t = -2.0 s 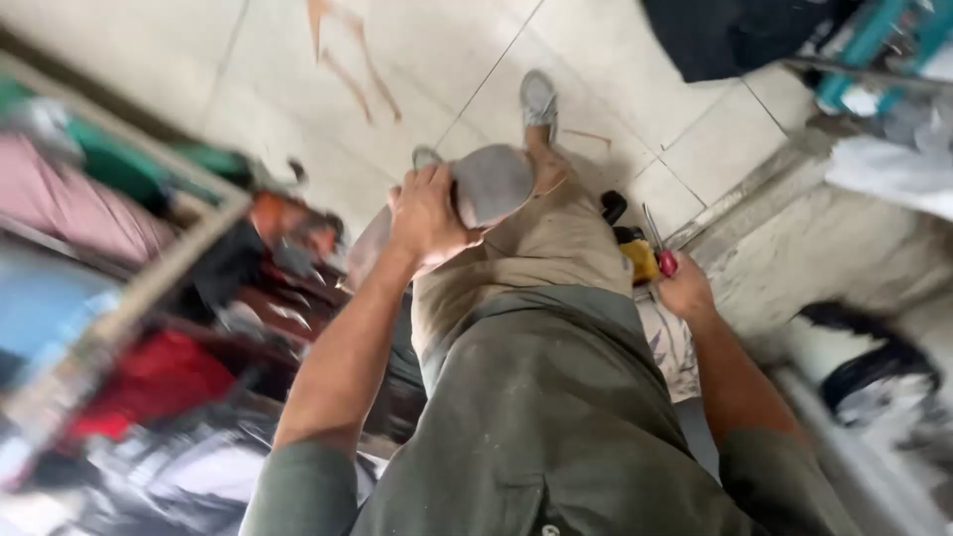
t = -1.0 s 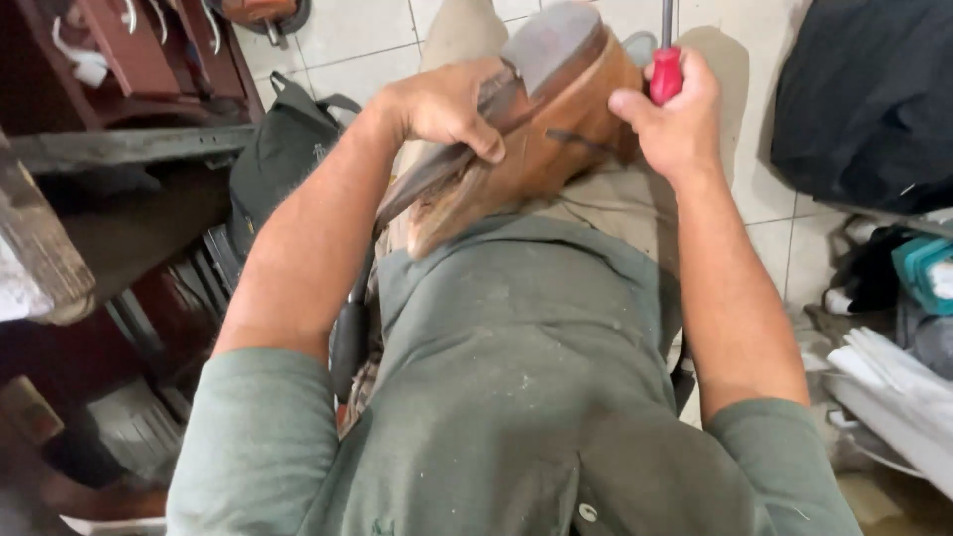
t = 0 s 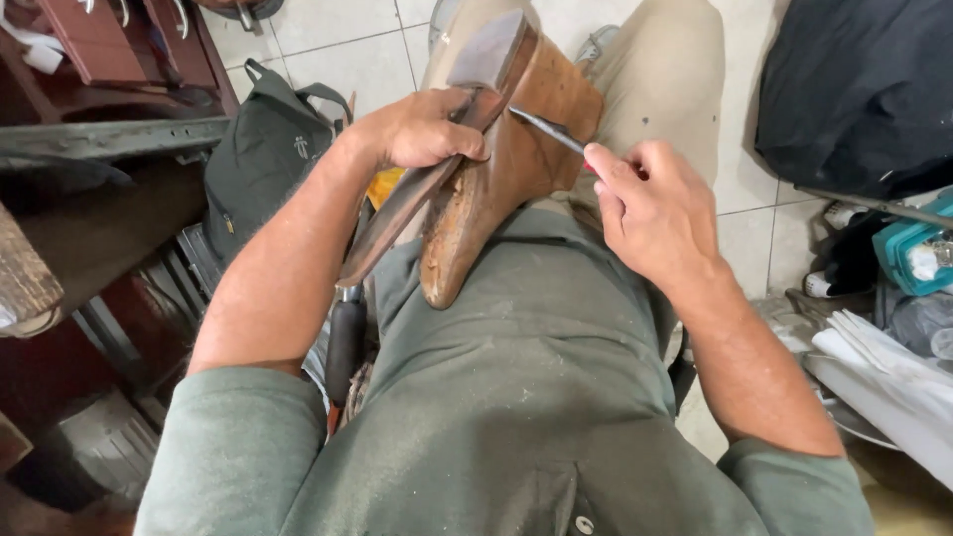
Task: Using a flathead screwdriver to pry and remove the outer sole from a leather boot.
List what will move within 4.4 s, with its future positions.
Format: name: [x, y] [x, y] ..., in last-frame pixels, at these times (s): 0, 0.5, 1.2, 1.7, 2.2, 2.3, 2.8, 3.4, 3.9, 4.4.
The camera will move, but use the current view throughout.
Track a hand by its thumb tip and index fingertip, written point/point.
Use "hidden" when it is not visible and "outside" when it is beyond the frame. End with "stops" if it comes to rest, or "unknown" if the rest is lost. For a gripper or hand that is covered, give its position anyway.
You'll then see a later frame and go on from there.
brown leather boot: [491, 156] [475, 152] [460, 136] [473, 141] [491, 147] [486, 142] [480, 137] stops
red-handled flathead screwdriver: [587, 153] [585, 126] [570, 105] [572, 132] [584, 140] [584, 135] [580, 129] [566, 135] [577, 75] [598, 124]
left hand: [482, 150]/[479, 131] [478, 147]/[461, 142] [474, 139]/[462, 129] [492, 138]/[473, 104] [522, 132]/[488, 99] [518, 133]/[485, 100] [512, 126]/[480, 95] [514, 124]/[487, 87] [484, 124]/[487, 116] [480, 124]/[473, 116]
right hand: [613, 181]/[592, 154] [611, 163]/[591, 132] [602, 129]/[568, 108] [577, 154]/[581, 120] [595, 154]/[592, 138] [597, 155]/[595, 136] [590, 151]/[589, 126] [576, 146]/[577, 131] [634, 81]/[594, 80] [608, 152]/[603, 116]

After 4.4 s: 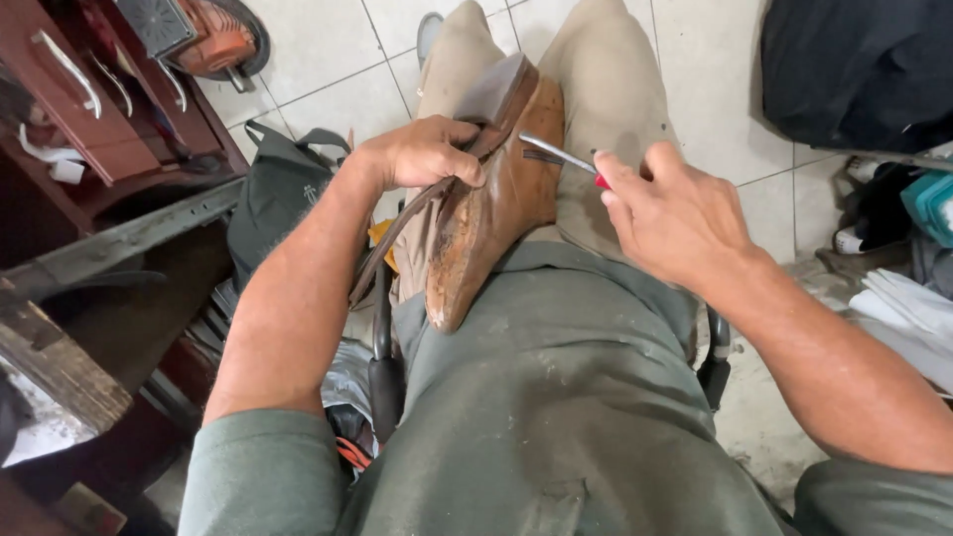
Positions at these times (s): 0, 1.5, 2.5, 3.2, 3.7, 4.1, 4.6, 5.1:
red-handled flathead screwdriver: [597, 171] [581, 141] [544, 132] [612, 161] [603, 158] [601, 157] [601, 145] [602, 146]
left hand: [481, 177]/[472, 164] [484, 177]/[483, 161] [491, 192]/[496, 164] [494, 186]/[479, 157] [493, 189]/[481, 165] [491, 189]/[480, 166] [509, 184]/[489, 151] [501, 193]/[485, 160]
right hand: [610, 198]/[601, 162] [616, 160]/[594, 146] [574, 124]/[567, 127] [627, 192]/[613, 151] [617, 173]/[586, 145] [611, 172]/[590, 146] [619, 149]/[595, 138] [623, 162]/[605, 141]

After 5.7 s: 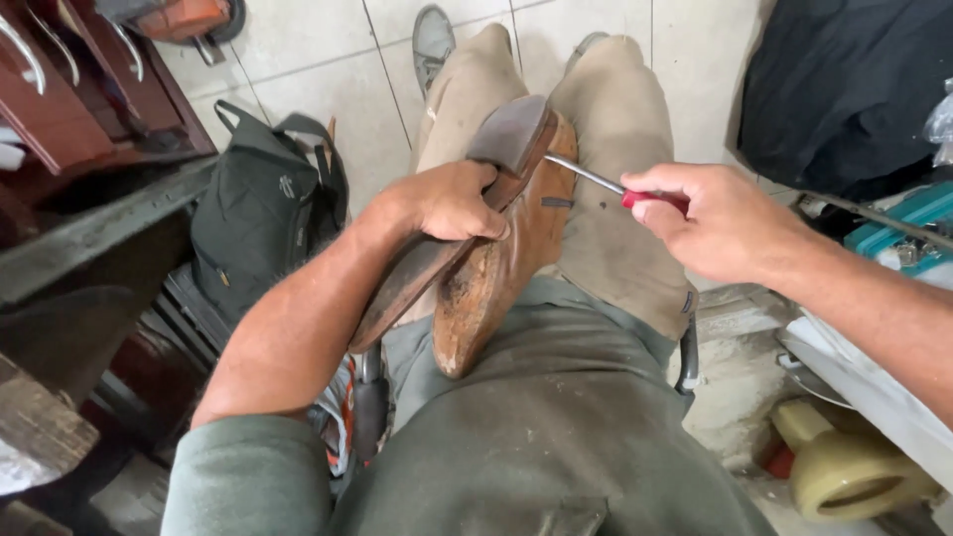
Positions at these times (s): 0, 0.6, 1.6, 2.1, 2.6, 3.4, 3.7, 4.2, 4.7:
brown leather boot: [491, 231] [495, 228] [498, 215] [498, 227] [499, 225] [504, 228] [503, 226] [490, 219] [497, 211]
red-handled flathead screwdriver: [624, 192] [629, 201] [598, 203] [593, 217] [571, 227] [612, 189] [575, 166] [651, 243] [617, 213]
left hand: [501, 226]/[494, 194] [515, 231]/[496, 196] [525, 225]/[501, 191] [530, 228]/[504, 203] [530, 217]/[513, 196] [524, 234]/[505, 207] [519, 228]/[503, 204] [504, 216]/[483, 199] [508, 205]/[491, 188]
right hand: [645, 201]/[626, 181] [646, 215]/[629, 208] [602, 222]/[598, 197] [615, 229]/[604, 209] [585, 240]/[575, 218] [623, 199]/[634, 215] [629, 176]/[624, 185] [665, 271]/[653, 228] [638, 231]/[616, 200]

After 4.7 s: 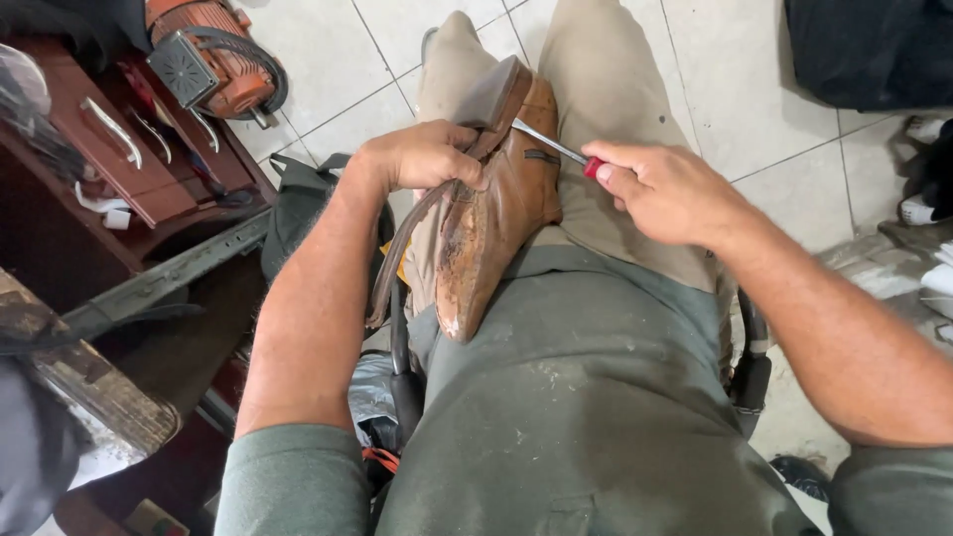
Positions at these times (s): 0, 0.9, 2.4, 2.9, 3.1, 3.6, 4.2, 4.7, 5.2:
red-handled flathead screwdriver: [587, 161] [546, 130] [592, 146] [579, 148] [580, 132] [581, 145] [597, 150] [585, 124] [581, 116]
left hand: [485, 180]/[473, 171] [493, 195]/[489, 184] [498, 199]/[479, 184] [496, 193]/[476, 175] [499, 197]/[477, 178] [474, 186]/[473, 170] [498, 199]/[479, 172] [497, 192]/[478, 175] [486, 186]/[474, 160]
right hand: [609, 172]/[588, 150] [587, 146]/[580, 162] [608, 154]/[566, 141] [589, 149]/[569, 152] [609, 150]/[594, 172] [592, 166]/[578, 154] [609, 152]/[578, 146] [598, 129]/[576, 142] [605, 118]/[583, 125]

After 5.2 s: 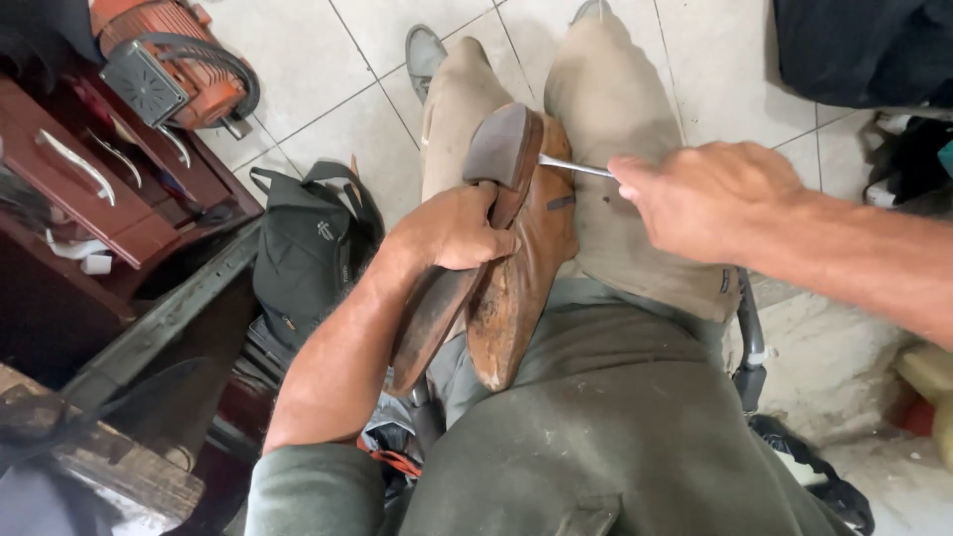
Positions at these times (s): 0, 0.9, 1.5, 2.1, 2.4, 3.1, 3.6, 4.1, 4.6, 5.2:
brown leather boot: [499, 243] [503, 243] [520, 252] [515, 243] [516, 246] [597, 252] [622, 231] [642, 226] [642, 233] [532, 218]
red-handled flathead screwdriver: [616, 176] [610, 219] [596, 232] [581, 210] [601, 209] [619, 125] [645, 104] [678, 95] [695, 110] [652, 237]
left hand: [520, 245]/[495, 203] [529, 242]/[502, 217] [576, 255]/[522, 210] [560, 243]/[514, 202] [563, 252]/[518, 207] [595, 286]/[542, 240] [671, 290]/[579, 219] [646, 202]/[564, 107] [619, 233]/[573, 116] [553, 275]/[471, 212]
right hand: [645, 184]/[614, 179] [626, 232]/[603, 240] [608, 272]/[599, 214] [598, 252]/[581, 215] [625, 246]/[600, 222] [576, 187]/[614, 153] [597, 162]/[649, 142] [618, 167]/[669, 142] [632, 189]/[674, 150] [641, 267]/[658, 221]

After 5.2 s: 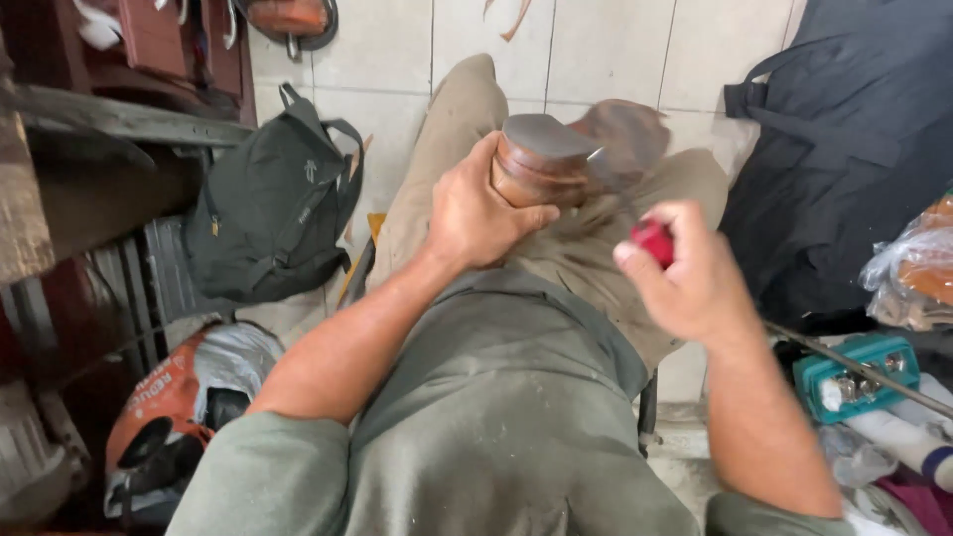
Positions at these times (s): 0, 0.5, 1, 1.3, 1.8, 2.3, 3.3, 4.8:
brown leather boot: [566, 164] [559, 199] [567, 207] [559, 215] [565, 227] [565, 228] [580, 238] [597, 215]
red-handled flathead screwdriver: [643, 226] [630, 263] [674, 249] [659, 258] [641, 286] [614, 301] [649, 310] [688, 347]
left hand: [559, 216]/[515, 143] [558, 244]/[526, 177] [586, 242]/[583, 160] [576, 245]/[573, 173] [581, 258]/[576, 185] [582, 265]/[586, 190] [595, 291]/[621, 214] [653, 317]/[656, 253]
right hand: [626, 247]/[652, 217] [629, 278]/[630, 250] [690, 257]/[672, 232] [665, 268]/[667, 246] [653, 296]/[646, 293] [626, 295]/[596, 311] [654, 313]/[651, 336] [682, 354]/[695, 347]

